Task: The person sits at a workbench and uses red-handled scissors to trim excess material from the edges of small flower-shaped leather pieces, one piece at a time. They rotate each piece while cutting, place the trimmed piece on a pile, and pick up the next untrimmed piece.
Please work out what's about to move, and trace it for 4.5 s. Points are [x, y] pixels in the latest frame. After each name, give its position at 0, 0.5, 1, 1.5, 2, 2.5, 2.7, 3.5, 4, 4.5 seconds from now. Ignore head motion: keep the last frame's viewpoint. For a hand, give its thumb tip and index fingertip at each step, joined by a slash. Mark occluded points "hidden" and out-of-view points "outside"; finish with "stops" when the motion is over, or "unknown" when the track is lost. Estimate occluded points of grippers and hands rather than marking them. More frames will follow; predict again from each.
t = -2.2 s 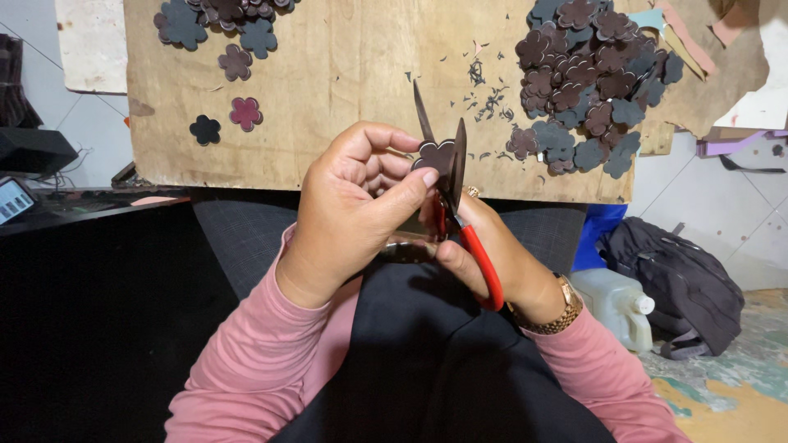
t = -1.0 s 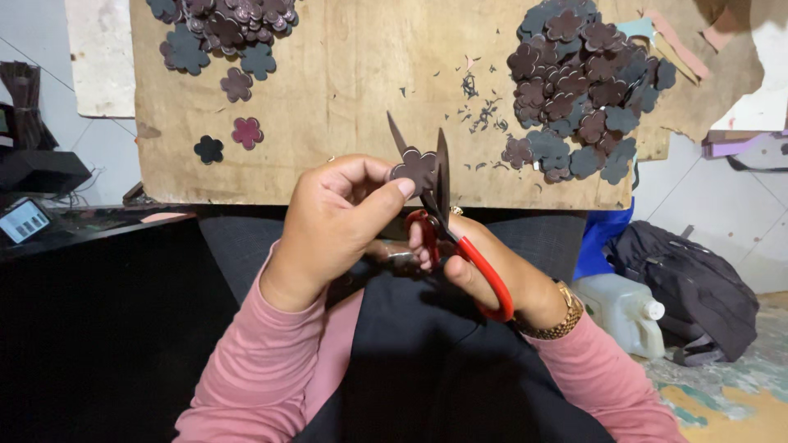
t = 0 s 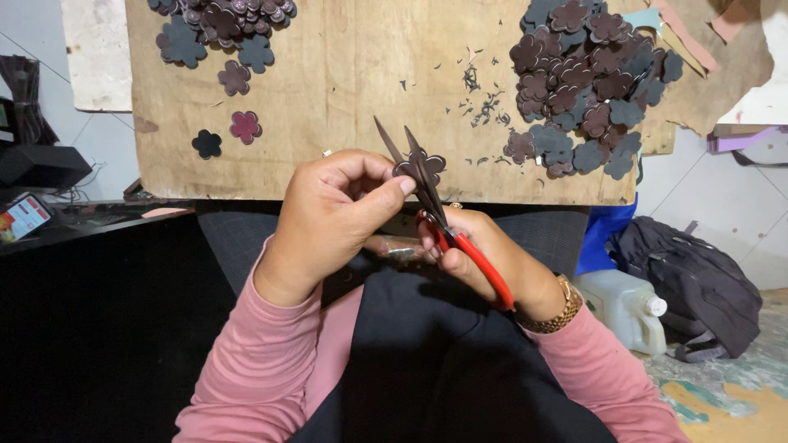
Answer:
red-handled scissors: [441, 224] [453, 217] [522, 164] [565, 140] [539, 138] [548, 143] [556, 146] [519, 155] [518, 154] [524, 152]
dark brown leather flower: [420, 170] [416, 166] [439, 180] [435, 166] [448, 173] [447, 175] [442, 173] [438, 172] [333, 69] outside
left hand: [402, 186]/[405, 188] [410, 188]/[412, 183] [435, 195]/[428, 186] [430, 171]/[439, 165] [429, 183]/[449, 159] [443, 197]/[433, 184] [435, 189]/[425, 180] [435, 189]/[427, 167] [339, 80]/[332, 69] [395, 128]/[320, 75]
right hand: [448, 261]/[426, 246] [454, 261]/[429, 227] [453, 194]/[462, 176] [483, 173]/[498, 155] [469, 168]/[485, 157] [474, 174]/[489, 156] [482, 173]/[493, 155] [464, 187]/[470, 175] [481, 175]/[480, 174] [484, 169]/[485, 179]

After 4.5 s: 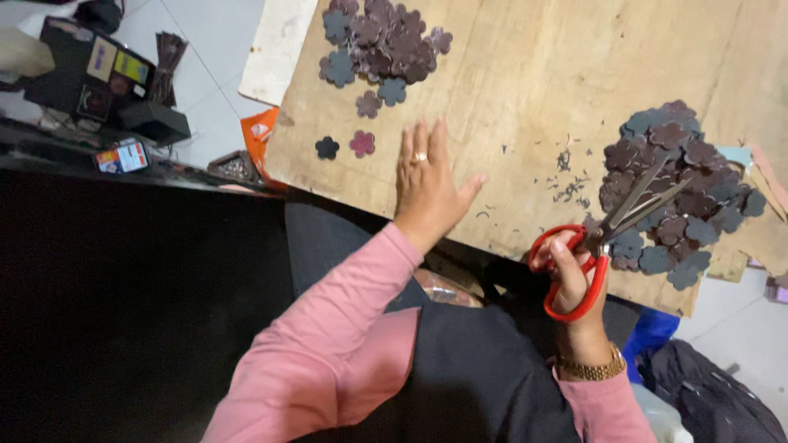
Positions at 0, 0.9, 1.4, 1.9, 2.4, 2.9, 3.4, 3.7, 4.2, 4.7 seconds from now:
red-handled scissors: [598, 237] [676, 287] [672, 283] [680, 277] [717, 221] [670, 213] [569, 238] [561, 254] stops
dark brown leather flower: hidden hidden hidden [594, 198] [615, 177] [571, 169] [574, 192] [576, 205] stops
left hand: [480, 179]/[433, 117] [592, 191]/[587, 150] [615, 205]/[629, 166] [605, 201]/[608, 192] [599, 178]/[608, 149] [554, 161]/[557, 147] [563, 195]/[570, 173] [565, 213]/[557, 159] [562, 215]/[545, 156] [562, 210]/[545, 157]
right hand: [554, 241]/[551, 251] [657, 294]/[625, 264] [646, 281]/[623, 259] [657, 268]/[636, 249] [636, 214]/[642, 207] [584, 219]/[605, 207] [522, 275]/[531, 228] [522, 286]/[527, 226] [519, 295]/[517, 250] [516, 293]/[517, 245]

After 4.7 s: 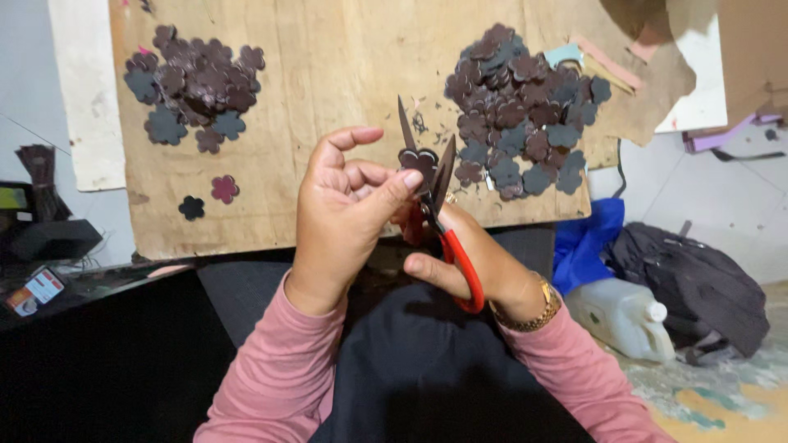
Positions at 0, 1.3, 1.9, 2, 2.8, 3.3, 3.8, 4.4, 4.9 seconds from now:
red-handled scissors: [431, 212] [412, 224] [412, 224] [411, 223] [412, 230] [409, 237] [408, 235] [410, 230] [408, 224]
dark brown leather flower: [419, 166] [388, 175] [391, 170] [391, 171] [379, 178] [384, 189] [382, 190] [380, 183] [373, 173]
left hand: [407, 178]/[378, 135] [380, 183]/[349, 143] [382, 184]/[387, 183] [382, 188]/[386, 187] [370, 187]/[376, 194] [371, 201]/[370, 209] [368, 202]/[365, 210] [367, 195]/[365, 203] [363, 186]/[366, 189]
right hand: [404, 269]/[399, 222] [416, 257]/[392, 231] [413, 255]/[392, 236] [411, 259]/[392, 231] [424, 265]/[391, 254] [423, 273]/[395, 260] [424, 277]/[397, 266] [422, 264]/[397, 257] [409, 268]/[401, 246]

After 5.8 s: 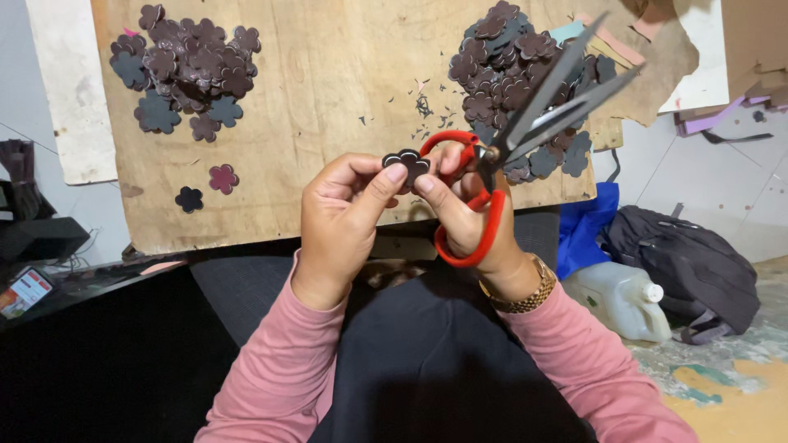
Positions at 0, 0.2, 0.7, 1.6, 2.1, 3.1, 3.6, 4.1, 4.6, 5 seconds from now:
red-handled scissors: [491, 156] [509, 144] [439, 177] [409, 214] [407, 214] [404, 217] [403, 219] [404, 220] [403, 218] [423, 195]
dark brown leather flower: [406, 167] [400, 163] [374, 159] [380, 167] [385, 163] [366, 158] [373, 171] [374, 173] [377, 174] [367, 156]
left hand: [397, 172]/[398, 169] [386, 169]/[392, 169] [370, 164]/[369, 154] [368, 179]/[364, 169] [372, 178]/[367, 169] [358, 173]/[362, 169] [361, 185]/[364, 185] [361, 187]/[364, 190] [366, 190]/[366, 188] [356, 175]/[358, 169]
right hand: [423, 183]/[441, 168] [436, 182]/[451, 168] [407, 214]/[409, 183] [388, 248]/[382, 215] [397, 240]/[387, 222] [407, 248]/[384, 230] [404, 251]/[387, 234] [405, 251]/[404, 245] [402, 248]/[399, 241] [401, 228]/[399, 217]

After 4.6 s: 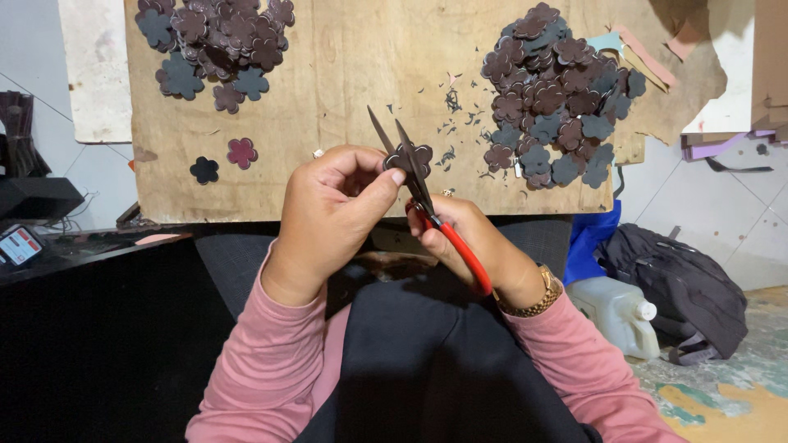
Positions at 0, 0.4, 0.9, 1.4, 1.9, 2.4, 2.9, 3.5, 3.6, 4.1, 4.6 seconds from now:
red-handled scissors: [427, 210] [452, 189] [492, 171] [554, 157] [546, 148] [445, 196] [434, 208] [435, 207] [435, 206] [437, 208] [432, 212]
dark brown leather flower: [409, 162] [402, 142] [432, 173] [447, 172] [412, 149] [403, 142] [413, 155] [419, 160] [419, 158] [409, 150] [417, 164]
left hand: [396, 177]/[395, 176] [388, 161]/[390, 155] [425, 180]/[428, 172] [438, 175]/[439, 168] [407, 158]/[409, 142] [393, 157]/[389, 140] [406, 169]/[388, 143] [412, 172]/[392, 151] [413, 172]/[393, 151] [401, 163]/[379, 139] [402, 177]/[375, 146]
right hand: [427, 240]/[417, 234] [427, 220]/[424, 209] [437, 190]/[448, 171] [472, 185]/[489, 163] [469, 180]/[481, 164] [418, 235]/[412, 183] [415, 249]/[407, 208] [427, 239]/[412, 214] [433, 238]/[410, 211] [440, 246]/[401, 204] [436, 247]/[403, 209]

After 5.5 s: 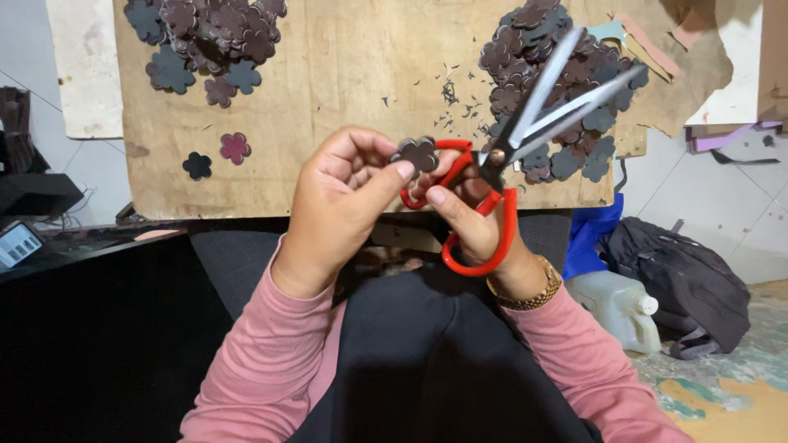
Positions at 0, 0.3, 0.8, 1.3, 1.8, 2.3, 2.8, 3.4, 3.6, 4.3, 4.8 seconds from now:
red-handled scissors: [496, 158] [480, 163] [420, 207] [418, 206] [418, 208] [416, 222] [417, 222] [415, 215] [416, 213] [422, 208] [428, 205]
dark brown leather flower: [416, 155] [416, 150] [390, 145] [393, 153] [395, 154] [393, 176] [391, 172] [396, 166] [395, 166] [403, 161] [412, 158]
left hand: [403, 167]/[395, 150] [405, 160]/[400, 142] [383, 161]/[372, 120] [383, 164]/[365, 132] [388, 168]/[378, 147] [378, 190]/[339, 150] [378, 186]/[334, 150] [382, 183]/[342, 144] [383, 183]/[343, 143] [395, 176]/[371, 127] [404, 171]/[376, 137]
right hand: [434, 193]/[434, 175] [423, 197]/[429, 185] [398, 252]/[390, 198] [395, 241]/[389, 204] [397, 250]/[391, 208] [407, 271]/[388, 227] [415, 256]/[406, 243] [420, 251]/[396, 227] [419, 246]/[402, 235] [419, 253]/[400, 213] [422, 253]/[403, 203]

